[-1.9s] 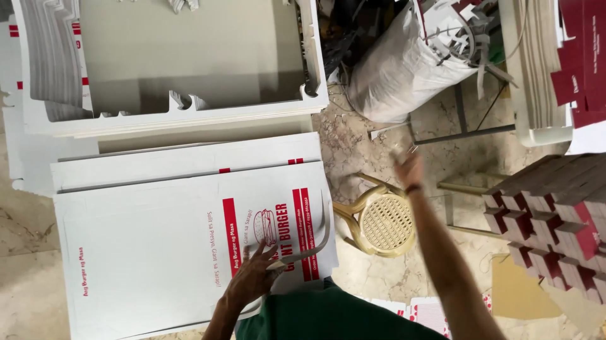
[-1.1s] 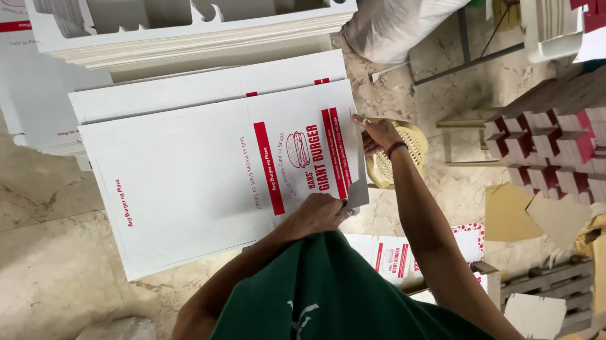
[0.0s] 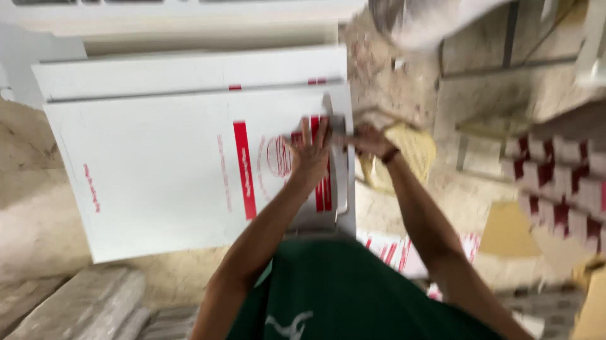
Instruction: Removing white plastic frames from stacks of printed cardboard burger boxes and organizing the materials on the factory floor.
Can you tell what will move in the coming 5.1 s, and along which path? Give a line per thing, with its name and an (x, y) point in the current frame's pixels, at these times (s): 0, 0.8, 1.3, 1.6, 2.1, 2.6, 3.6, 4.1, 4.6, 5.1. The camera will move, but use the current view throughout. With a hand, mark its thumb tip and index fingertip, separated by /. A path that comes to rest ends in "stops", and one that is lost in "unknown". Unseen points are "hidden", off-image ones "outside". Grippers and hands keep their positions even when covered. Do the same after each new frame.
stack of printed burger box sheets: (204, 170) (209, 165) (219, 162) (215, 163) (216, 159) (216, 183) (212, 165) (217, 161) (216, 167) (227, 163)
white die-cut border frame: (218, 243) (229, 238) (223, 241) (227, 240) (263, 235) (253, 250) (246, 234) (247, 232) (246, 235) (249, 228)
left hand: (314, 160)/(330, 128) (310, 162)/(316, 113) (320, 161)/(317, 110) (286, 180)/(295, 152) (237, 261)/(255, 242) (242, 297)/(263, 300) (224, 223)/(261, 225) (229, 217)/(269, 206) (242, 224)/(271, 205) (217, 215)/(257, 202)
right hand: (336, 134)/(347, 143) (315, 109)/(333, 92) (323, 93)/(350, 76) (387, 151)/(394, 147) (258, 240)/(261, 238) (239, 253)/(230, 257) (238, 228)/(228, 246) (244, 222)/(230, 236) (240, 223)/(228, 243) (232, 226)/(221, 241)

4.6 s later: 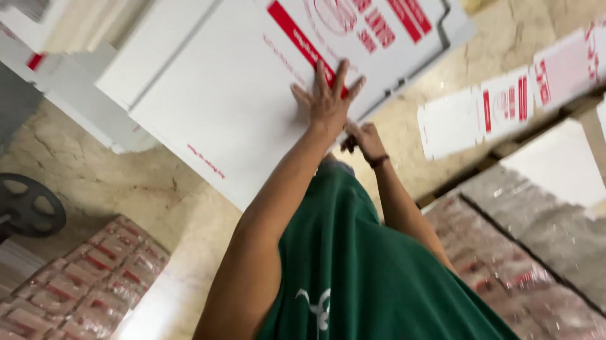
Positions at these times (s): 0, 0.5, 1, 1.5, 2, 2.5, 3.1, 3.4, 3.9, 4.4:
stack of printed burger box sheets: (284, 71) (291, 58) (296, 67) (276, 93) (247, 117) (240, 126) (243, 130) (244, 131) (287, 76) (285, 104)
white die-cut border frame: (355, 120) (353, 111) (356, 126) (345, 131) (325, 141) (315, 153) (323, 149) (323, 154) (348, 122) (351, 153)
left hand: (345, 112)/(361, 71) (316, 120)/(344, 78) (321, 114)/(343, 80) (267, 163)/(285, 126) (249, 191)/(260, 156) (243, 189)/(259, 152) (222, 171)/(257, 145) (238, 184)/(256, 144) (236, 31)/outside (244, 59)/(236, 47)
right hand: (342, 111)/(343, 139) (337, 119)/(336, 139) (337, 118)/(342, 121) (326, 153)/(332, 147) (260, 199)/(263, 201) (250, 197)/(263, 213) (244, 196)/(244, 207) (234, 203)/(234, 214) (275, 163)/(281, 162) (292, 185)/(295, 183)

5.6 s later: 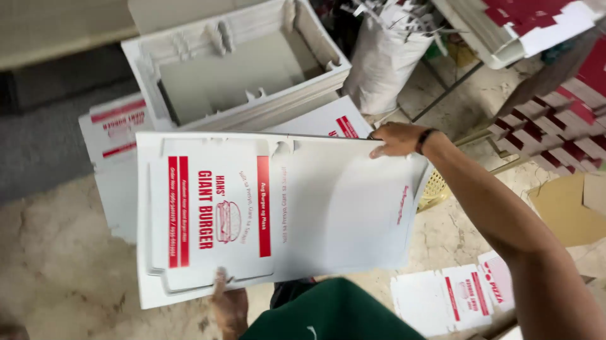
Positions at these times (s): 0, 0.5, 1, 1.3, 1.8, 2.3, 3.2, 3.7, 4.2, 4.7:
stack of printed burger box sheets: (284, 212) (300, 208) (302, 207) (304, 197) (300, 198) (295, 199) (293, 197) (287, 197) (288, 198) (291, 192)
white die-cut border frame: (284, 139) (270, 155) (272, 156) (272, 149) (268, 149) (264, 149) (265, 148) (259, 151) (259, 148) (267, 145)
left hand: (222, 270)/(218, 254) (276, 277)/(268, 268) (295, 267)/(290, 265) (300, 253)/(299, 255) (259, 276)/(254, 281) (250, 265)/(245, 273) (287, 287)/(294, 293) unknown
right hand: (370, 153)/(375, 147) (337, 135)/(335, 127) (417, 171)/(413, 181) (401, 189)/(396, 188) (395, 178)/(392, 183) (393, 182)/(395, 188) (393, 180)/(391, 186) (389, 182)/(388, 189) (391, 178)/(391, 185) (394, 182)/(395, 186)

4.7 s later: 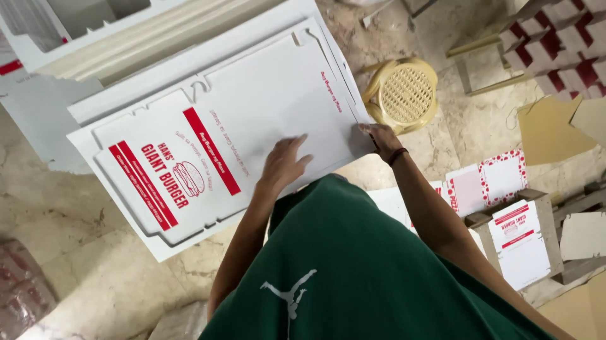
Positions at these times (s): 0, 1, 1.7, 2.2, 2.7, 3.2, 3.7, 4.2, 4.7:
stack of printed burger box sheets: (232, 140) (241, 130) (234, 133) stops
left hand: (310, 158)/(305, 138) (349, 137)/(336, 98) (343, 142)/(332, 102) (337, 119)/(323, 78) (337, 119)/(321, 82) (357, 147)/(346, 107) (356, 146)/(348, 111) (355, 143)/(344, 109) (353, 144)/(341, 109)
right hand: (358, 124)/(361, 126) (347, 110)/(352, 115) (323, 87)/(345, 92) (321, 77)/(347, 84) (333, 75)/(352, 77) (359, 133)/(372, 149) (356, 132)/(368, 143) (370, 123)/(365, 151) (354, 143)/(354, 159)

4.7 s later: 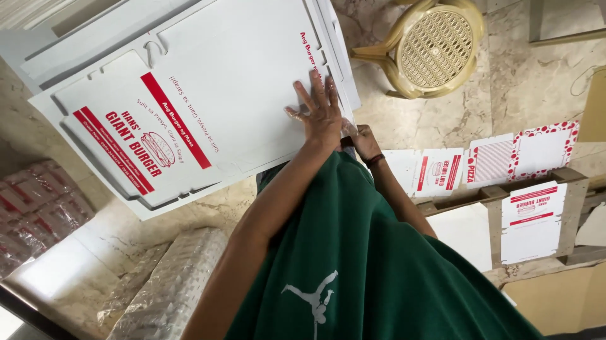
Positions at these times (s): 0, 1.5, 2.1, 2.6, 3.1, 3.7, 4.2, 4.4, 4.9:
stack of printed burger box sheets: (199, 104) (182, 102) (187, 108) (194, 115) (180, 121) (177, 126) (169, 122) (171, 126) (186, 113)
white die-cut border frame: (150, 36) (137, 33) (248, 171) (241, 176) (239, 175) (233, 172) (228, 170) (229, 170) (237, 175)
left hand: (339, 124)/(329, 81) (321, 114)/(313, 59) (300, 109)/(300, 72) (227, 169)/(227, 129) (216, 161)/(225, 124) (207, 164)/(240, 154) (192, 153)/(228, 141) (203, 155)/(230, 131) (207, 156)/(220, 135)
right hand: (341, 121)/(339, 139) (329, 115)/(339, 136) (335, 123)/(334, 128) (246, 170)/(254, 174) (227, 178)/(232, 187) (219, 168)/(220, 180) (215, 164)/(216, 180) (217, 167)/(211, 185) (222, 174)/(231, 169)

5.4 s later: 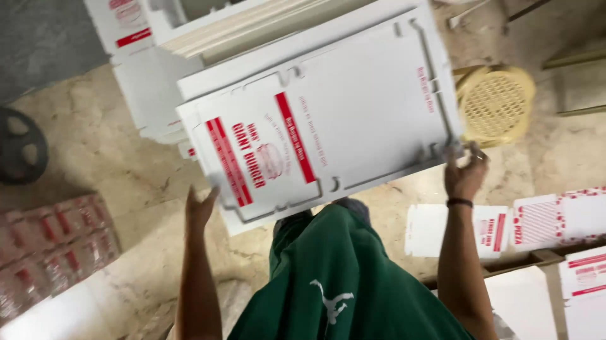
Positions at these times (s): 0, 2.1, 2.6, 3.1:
white die-cut border frame: (341, 193) (345, 169) (294, 13) outside
left hand: (218, 185)/(192, 183) (101, 186)/(104, 236) (25, 25)/(27, 72) outside/(125, 1)
right hand: (452, 148)/(471, 142) (599, 40)/(601, 20) outside outside

